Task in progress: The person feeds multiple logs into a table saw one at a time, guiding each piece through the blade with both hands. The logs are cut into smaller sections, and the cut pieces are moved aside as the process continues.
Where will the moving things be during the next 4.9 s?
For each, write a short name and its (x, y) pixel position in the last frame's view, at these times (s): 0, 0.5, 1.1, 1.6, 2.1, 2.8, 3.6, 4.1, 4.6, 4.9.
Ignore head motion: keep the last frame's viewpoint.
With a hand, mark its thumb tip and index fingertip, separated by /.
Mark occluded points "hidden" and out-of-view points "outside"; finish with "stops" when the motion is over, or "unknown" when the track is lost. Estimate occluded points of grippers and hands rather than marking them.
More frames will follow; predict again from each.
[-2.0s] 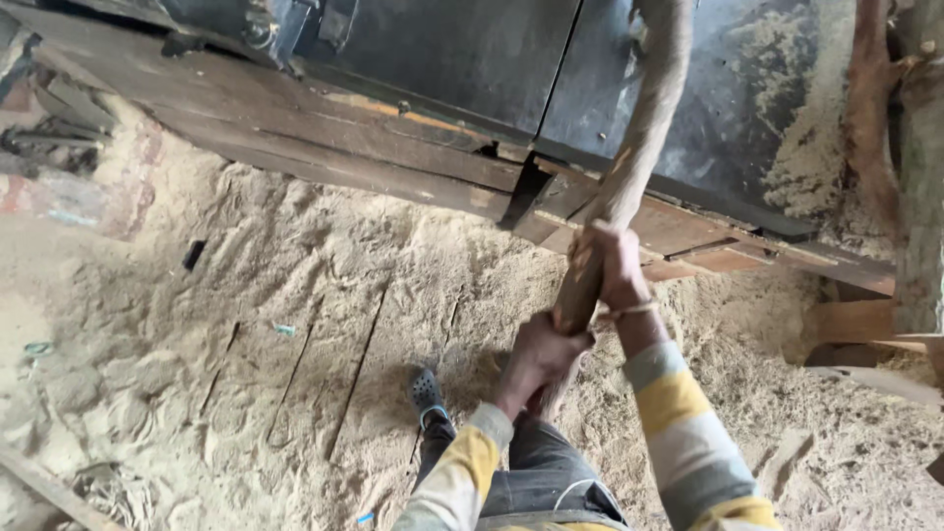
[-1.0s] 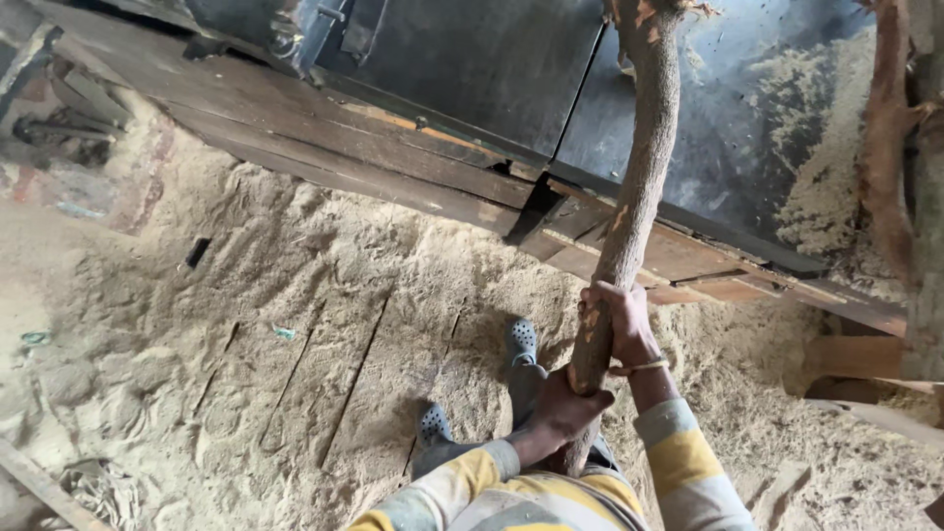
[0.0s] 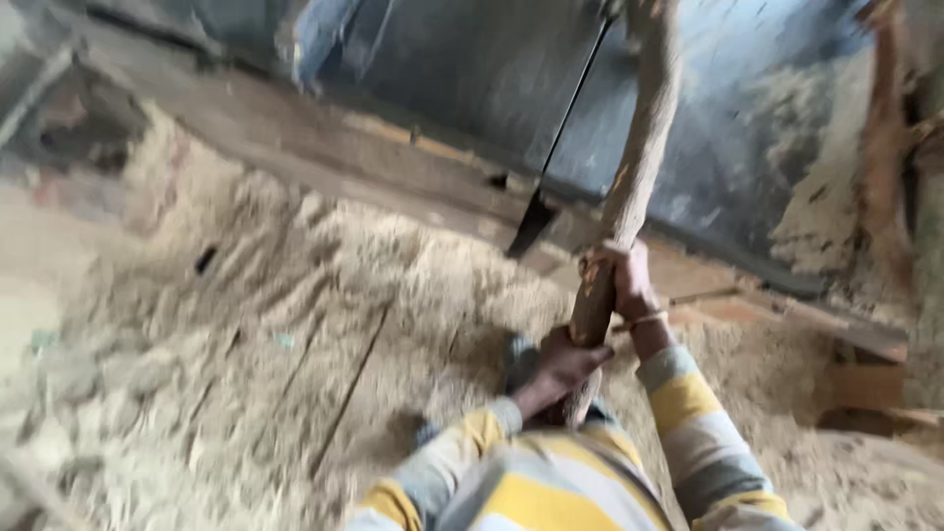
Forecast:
curved grey-brown log: (631, 192) (658, 210) (634, 216) (666, 212) (674, 170) (666, 185) (643, 190) (669, 140) (642, 126) (620, 195)
left hand: (612, 350)/(597, 344) (590, 401)/(564, 368) (623, 403)/(624, 399) (663, 394)/(668, 397) (664, 340)/(670, 346) (628, 370)/(581, 318) (650, 409)/(599, 363) (657, 337)/(607, 292) (588, 341)/(556, 269) (556, 425)/(515, 330)
right hand: (601, 256)/(594, 253) (632, 283)/(601, 277) (596, 317)/(589, 307) (637, 313)/(635, 319) (645, 264)/(641, 271) (603, 292)/(602, 291) (614, 330)/(616, 322) (627, 261)/(628, 259) (583, 231)/(642, 206) (527, 316)/(608, 288)

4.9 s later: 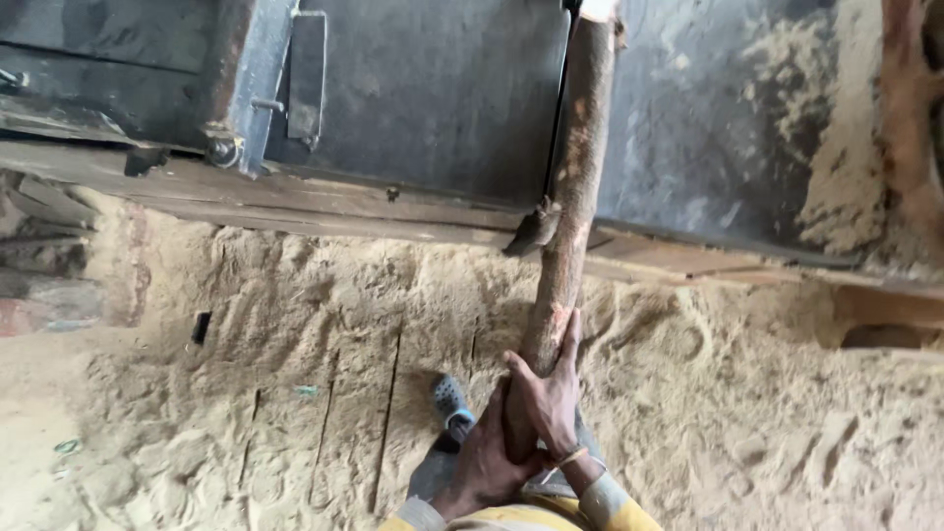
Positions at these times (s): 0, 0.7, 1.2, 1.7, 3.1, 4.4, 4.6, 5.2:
curved grey-brown log: (572, 207) (581, 131) (584, 58) (570, 71) (558, 30) hidden hidden hidden
pale green knobby log: hidden hidden hidden hidden hidden (804, 68) (775, 59) (556, 170)
left hand: (560, 456)/(500, 364) (579, 359)/(519, 284) (570, 256)/(512, 190) (510, 251)/(512, 226) (549, 85)/(526, 89) (697, 333)/(657, 284) (702, 332)/(681, 299) (534, 410)/(531, 396)
right hand: (508, 351)/(583, 301) (528, 266)/(594, 218) (537, 167)/(595, 119) (517, 222)/(567, 192) (721, 236)/(730, 222) (661, 247)/(705, 240) (685, 218)/(673, 214) (507, 323)/(524, 315)

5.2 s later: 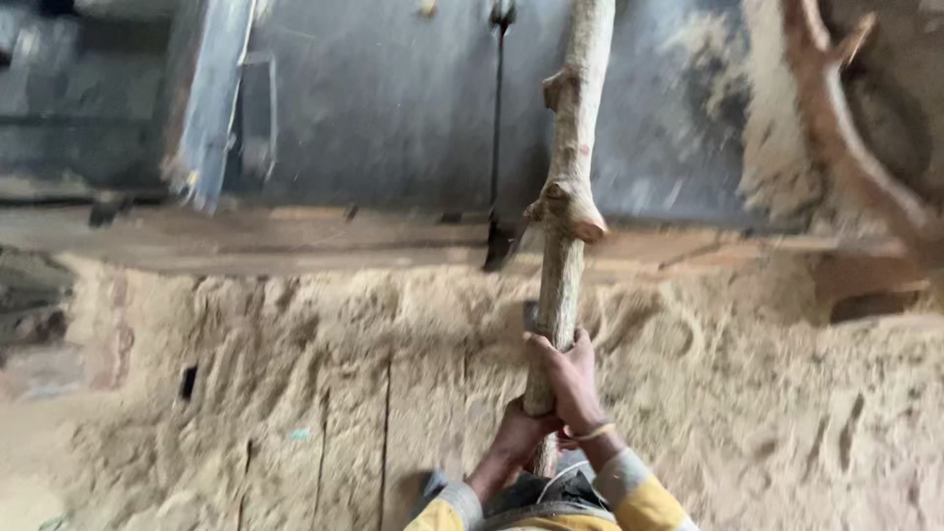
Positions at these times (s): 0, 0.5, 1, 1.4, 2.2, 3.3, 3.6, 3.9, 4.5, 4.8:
pale green knobby log: (569, 177) (492, 325) (500, 230) (516, 260) (517, 306) (576, 130) (577, 81) (613, 51) (535, 238) (504, 317)
left hand: (567, 419)/(562, 405) outside (512, 447)/(525, 442) (541, 526)/outside outside (628, 330)/(638, 327) (626, 246)/(637, 247) (649, 169)/(655, 176) (462, 470)/(496, 475) outside
right hand: (532, 333)/(548, 324) outside/(447, 530) (475, 375)/(489, 362) (515, 457)/(523, 421) (519, 523)/(533, 481) (577, 268)/(580, 251) (579, 190)/(580, 185) (614, 106)/(599, 120) (487, 380)/(525, 329) (420, 505)/(481, 450)

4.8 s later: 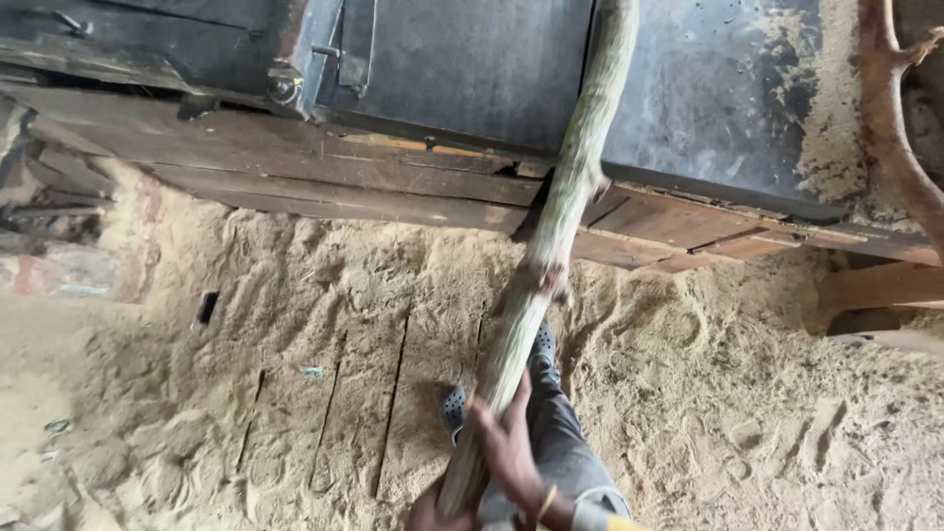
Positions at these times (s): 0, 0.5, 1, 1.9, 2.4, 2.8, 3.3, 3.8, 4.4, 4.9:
pale green knobby log: (558, 236) (584, 237) (621, 124) outside (613, 85) (613, 53) outside outside (581, 94) (608, 82)
left hand: (485, 472)/(471, 452) (611, 523)/(595, 489) (651, 375)/(651, 365) (687, 78)/(676, 105) (575, 299)/(576, 292) (579, 252)/(583, 246) (604, 105)/(598, 119) outside/(601, 23) (582, 349)/(549, 282) (581, 315)/(559, 259)
right hand: (473, 399)/(527, 359) (556, 423)/(596, 369) (603, 264)/(633, 222) (647, 12)/(639, 10) (560, 248)/(591, 206) (567, 217)/(564, 211) (605, 116)/(571, 127) outside (561, 269)/(587, 236) (569, 241)/(613, 207)

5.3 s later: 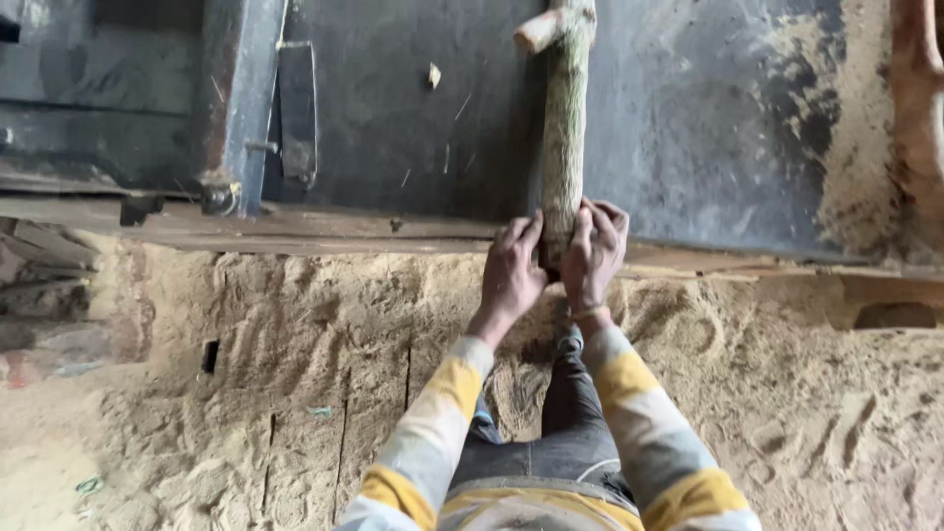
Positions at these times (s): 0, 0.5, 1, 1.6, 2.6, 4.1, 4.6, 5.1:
pale green knobby log: (565, 103) (566, 50) (540, 38) outside hidden hidden hidden hidden
reddish forked log: (917, 133) (917, 133) (917, 133) (907, 263) (564, 316) (538, 304) (592, 283) (635, 248)
left hand: (540, 265)/(535, 210) (541, 172)/(539, 110) (564, 155)/(538, 159) (674, 224)/(661, 217) (572, 494)/(586, 478) (543, 448)/(578, 438) (603, 486)/(602, 452) (674, 440)/(663, 424)
right hand: (586, 212)/(584, 201) (596, 110)/(585, 102) (652, 130)/(641, 131) (923, 382)/outside (550, 437)/(602, 407) (551, 365)/(542, 330) (578, 363)/(593, 329) (637, 309)/(628, 289)

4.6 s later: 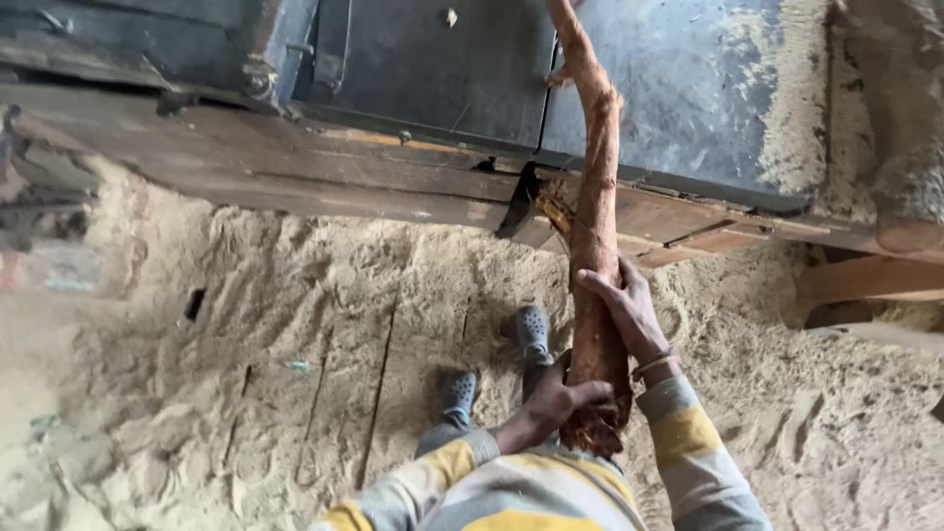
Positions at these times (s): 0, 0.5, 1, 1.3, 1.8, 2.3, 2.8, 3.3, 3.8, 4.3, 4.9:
reddish forked log: (596, 207) (636, 172) (629, 106) (614, 151) (581, 166) (606, 89) (631, 16) (588, 114) (585, 60) (588, 45) (593, 66)
left hand: (610, 387)/(606, 367) (673, 338)/(662, 335) (637, 230)/(619, 236) (612, 362)/(562, 298) (620, 384)/(563, 308) (644, 266)/(593, 214) (645, 173)/(605, 130) (607, 297)/(573, 242) (615, 243)/(569, 175) (622, 217)/(564, 149) (569, 204)/(561, 143)
right hand: (585, 277)/(595, 259) (636, 229)/(627, 223) (625, 140)/(611, 140) (575, 287)/(604, 241) (566, 297)/(593, 256) (591, 213)/(618, 164) (608, 117)/(617, 79) (573, 234)/(605, 186) (574, 176)/(588, 140) (581, 146)/(593, 114) (643, 158)/(623, 144)

